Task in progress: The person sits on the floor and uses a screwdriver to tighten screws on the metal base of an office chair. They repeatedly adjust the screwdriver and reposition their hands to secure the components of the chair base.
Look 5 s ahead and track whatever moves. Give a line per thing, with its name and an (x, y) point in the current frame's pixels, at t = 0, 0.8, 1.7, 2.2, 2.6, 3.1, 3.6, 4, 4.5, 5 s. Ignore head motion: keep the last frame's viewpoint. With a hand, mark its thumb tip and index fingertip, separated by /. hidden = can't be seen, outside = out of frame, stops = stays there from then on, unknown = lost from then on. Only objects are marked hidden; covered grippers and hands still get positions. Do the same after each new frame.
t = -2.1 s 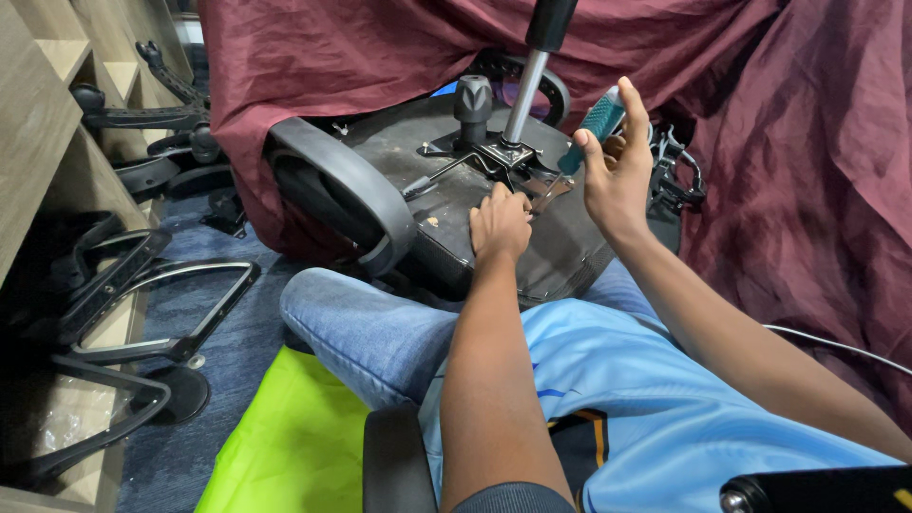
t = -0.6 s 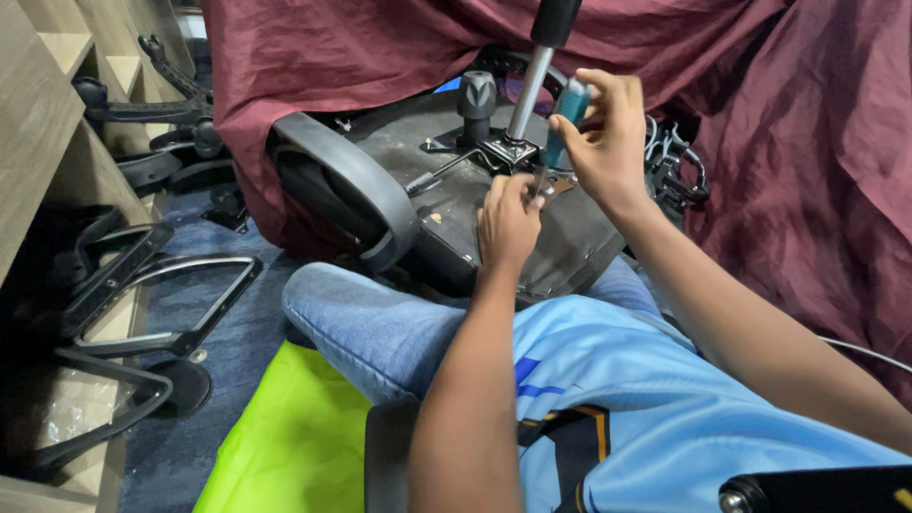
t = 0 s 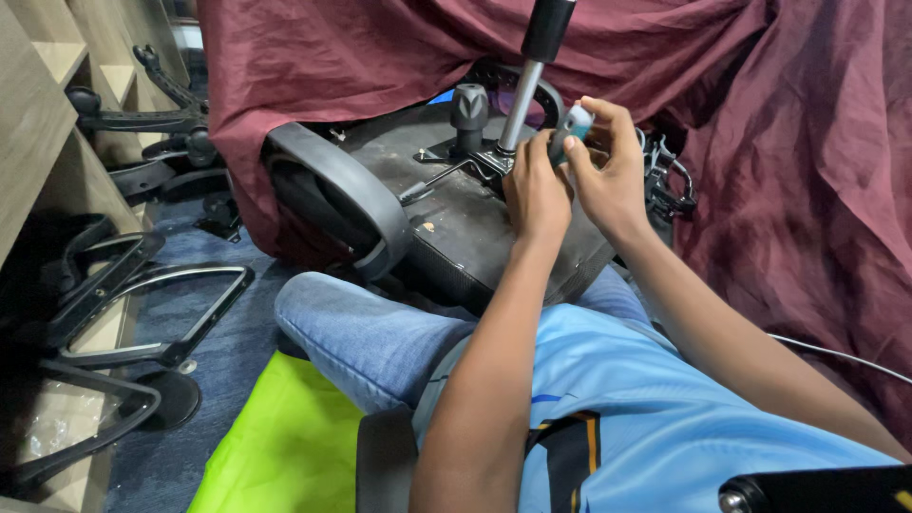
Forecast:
teal-handled screwdriver: (563, 145) (580, 149) (568, 153) (554, 165) (562, 159) (565, 153) (560, 145) (564, 145) (563, 151) (556, 146)
left hand: (567, 162)/(552, 134) (583, 180)/(574, 127) (565, 163)/(553, 125) (561, 178)/(545, 131) (569, 178)/(559, 125) (575, 163)/(558, 132) (573, 160)/(549, 122) (571, 155)/(556, 122) (575, 161)/(557, 124) (558, 158)/(547, 124)
right hand: (566, 142)/(585, 105) (588, 136)/(609, 111) (560, 153)/(581, 113) (549, 159)/(563, 122) (562, 148)/(576, 119) (576, 149)/(582, 116) (564, 142)/(569, 105) (568, 133)/(581, 100) (564, 130)/(584, 106) (558, 149)/(576, 112)

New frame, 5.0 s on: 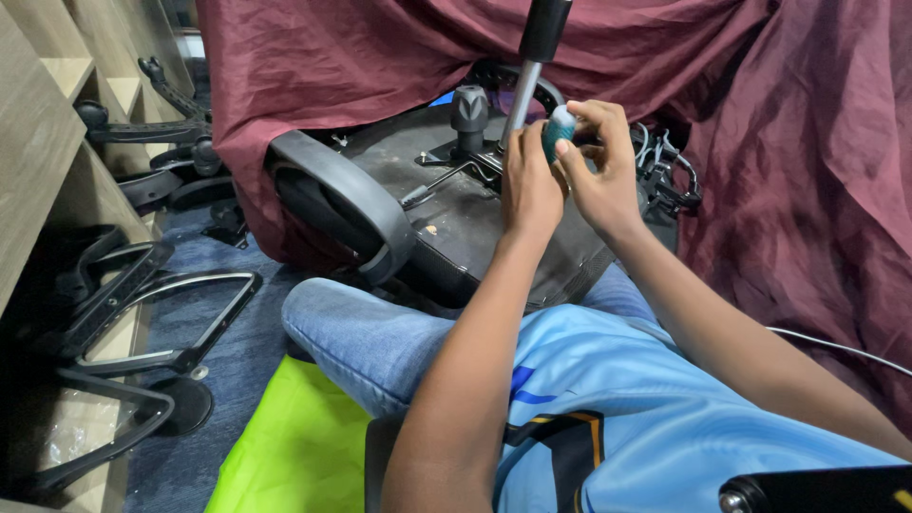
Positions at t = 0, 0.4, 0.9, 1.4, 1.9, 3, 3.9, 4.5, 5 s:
left hand: (557, 156)/(545, 122) (572, 153)/(551, 112) (576, 154)/(561, 128) (566, 159)/(559, 120) (574, 152)/(558, 121) (570, 159)/(558, 121) stops

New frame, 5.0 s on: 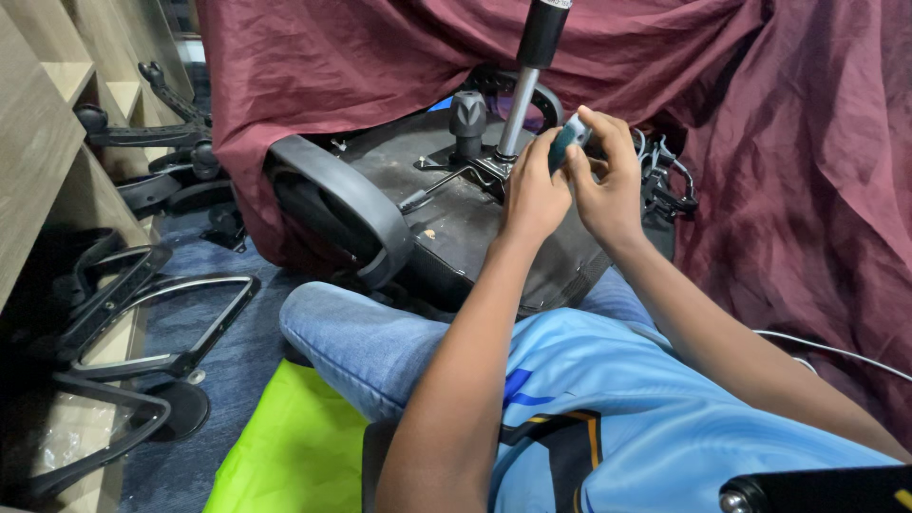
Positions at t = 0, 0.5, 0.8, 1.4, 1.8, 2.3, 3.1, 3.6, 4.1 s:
teal-handled screwdriver: (560, 150) (557, 157) (559, 153) (554, 154) (557, 153) (565, 151) (562, 148) (536, 169) (552, 165)
left hand: (567, 162)/(558, 125) (563, 171)/(551, 132) (566, 161)/(556, 124) (564, 161)/(551, 125) (560, 164)/(551, 132) (576, 176)/(559, 133) (559, 167)/(546, 142) (541, 246)/(515, 204) (542, 248)/(520, 206)
right hand: (566, 152)/(579, 113) (555, 159)/(572, 119) (562, 158)/(577, 116) (558, 158)/(573, 120) (554, 159)/(573, 116) (568, 152)/(591, 112) (547, 161)/(553, 116) (549, 165)/(529, 134) (539, 140)/(576, 137)

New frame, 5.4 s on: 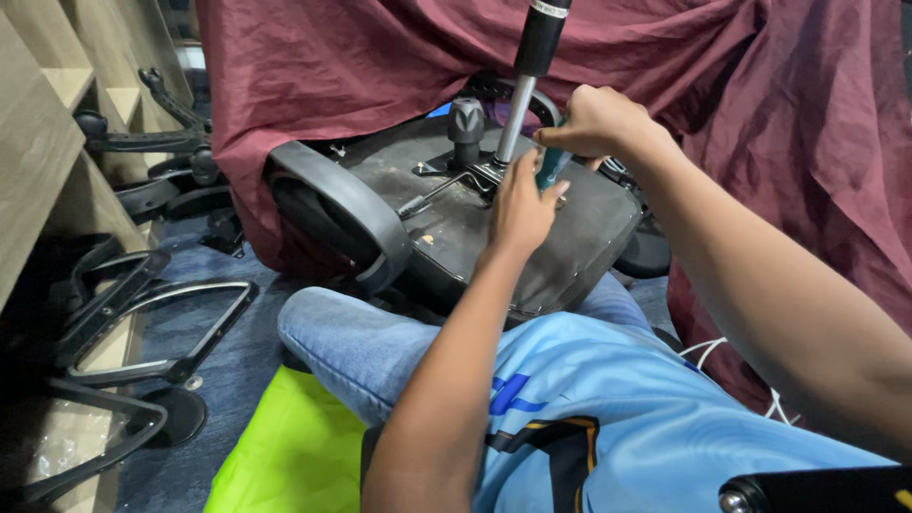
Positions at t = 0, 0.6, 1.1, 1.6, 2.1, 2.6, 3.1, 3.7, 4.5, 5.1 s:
teal-handled screwdriver: (549, 168) (529, 166) (552, 164) (548, 166) (543, 166) (547, 174) (547, 169) (551, 172) (557, 173) (544, 169)
left hand: (563, 186)/(534, 150) (543, 184)/(519, 166) (528, 247)/(519, 223) (527, 246)/(519, 219) (526, 244)/(519, 220) (523, 243)/(518, 220) (524, 243)/(517, 222) (518, 241)/(515, 223) (528, 239)/(519, 211) (536, 240)/(523, 220)
right hand: (540, 139)/(583, 152) (532, 156)/(525, 117) (545, 157)/(575, 102) (548, 160)/(580, 99) (538, 161)/(570, 105) (545, 161)/(572, 116) (547, 159)/(573, 107) (569, 171)/(543, 149) (540, 147)/(587, 158) (527, 148)/(552, 104)

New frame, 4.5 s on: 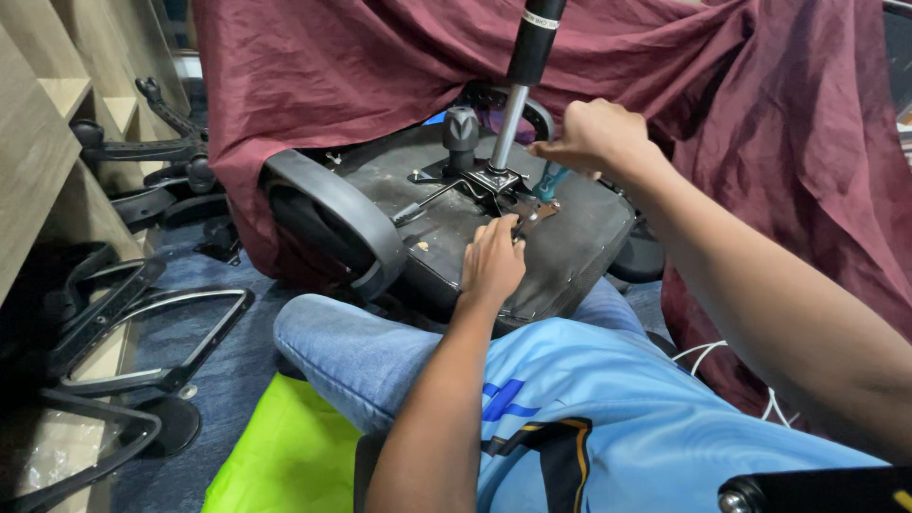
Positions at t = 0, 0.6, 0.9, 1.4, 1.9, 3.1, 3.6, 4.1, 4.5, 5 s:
teal-handled screwdriver: (550, 180) (537, 176) (531, 179) (550, 180) (540, 182) (555, 173) (559, 178) (549, 180) (545, 175) (495, 208)
left hand: (522, 245)/(513, 217) (530, 246)/(517, 226) (528, 250)/(513, 227) (522, 244)/(512, 223) (555, 215)/(528, 188) (553, 191)/(541, 149) (517, 191)/(526, 201) (550, 196)/(540, 170) (558, 189)/(534, 171) (501, 191)/(481, 210)
right hand: (533, 153)/(580, 165) (521, 155)/(545, 112) (526, 154)/(531, 109) (563, 179)/(548, 159) (513, 142)/(561, 155) (548, 162)/(560, 126) (552, 160)/(563, 132) (545, 164)/(553, 132) (626, 156)/(594, 152) (534, 220)/(533, 213)

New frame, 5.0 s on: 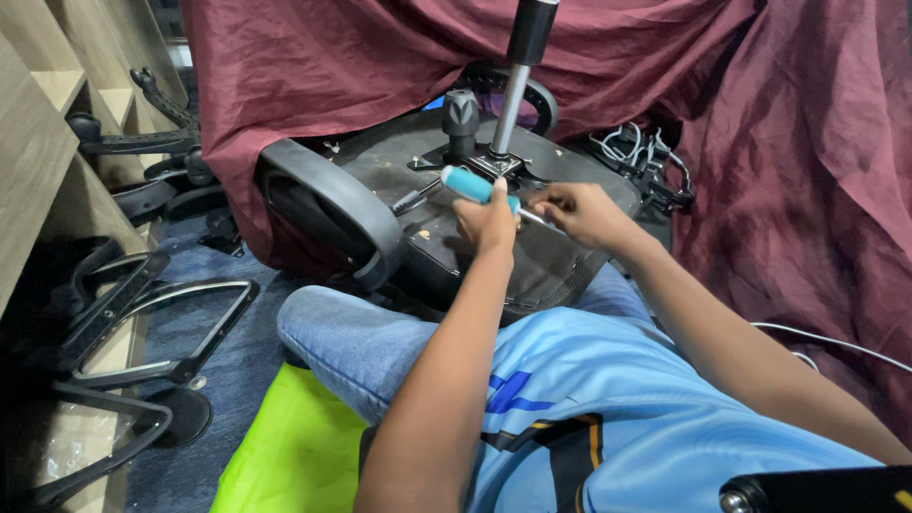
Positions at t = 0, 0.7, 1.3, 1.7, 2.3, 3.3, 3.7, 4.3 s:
teal-handled screwdriver: (496, 198) (501, 220) (501, 246) stops
left hand: (503, 178)/(483, 199) (529, 213)/(533, 233) (594, 167)/(588, 242) (614, 147)/(601, 183) (569, 151)/(605, 187) (639, 200)/(588, 170) (641, 204)/(638, 171) (495, 174)/(511, 162)
right hand: (539, 208)/(537, 201) (547, 230)/(548, 221) (558, 164)/(541, 207) (574, 153)/(554, 180) (570, 153)/(574, 250) (589, 157)/(567, 163) (625, 186)/(598, 166) (486, 246)/(473, 209)

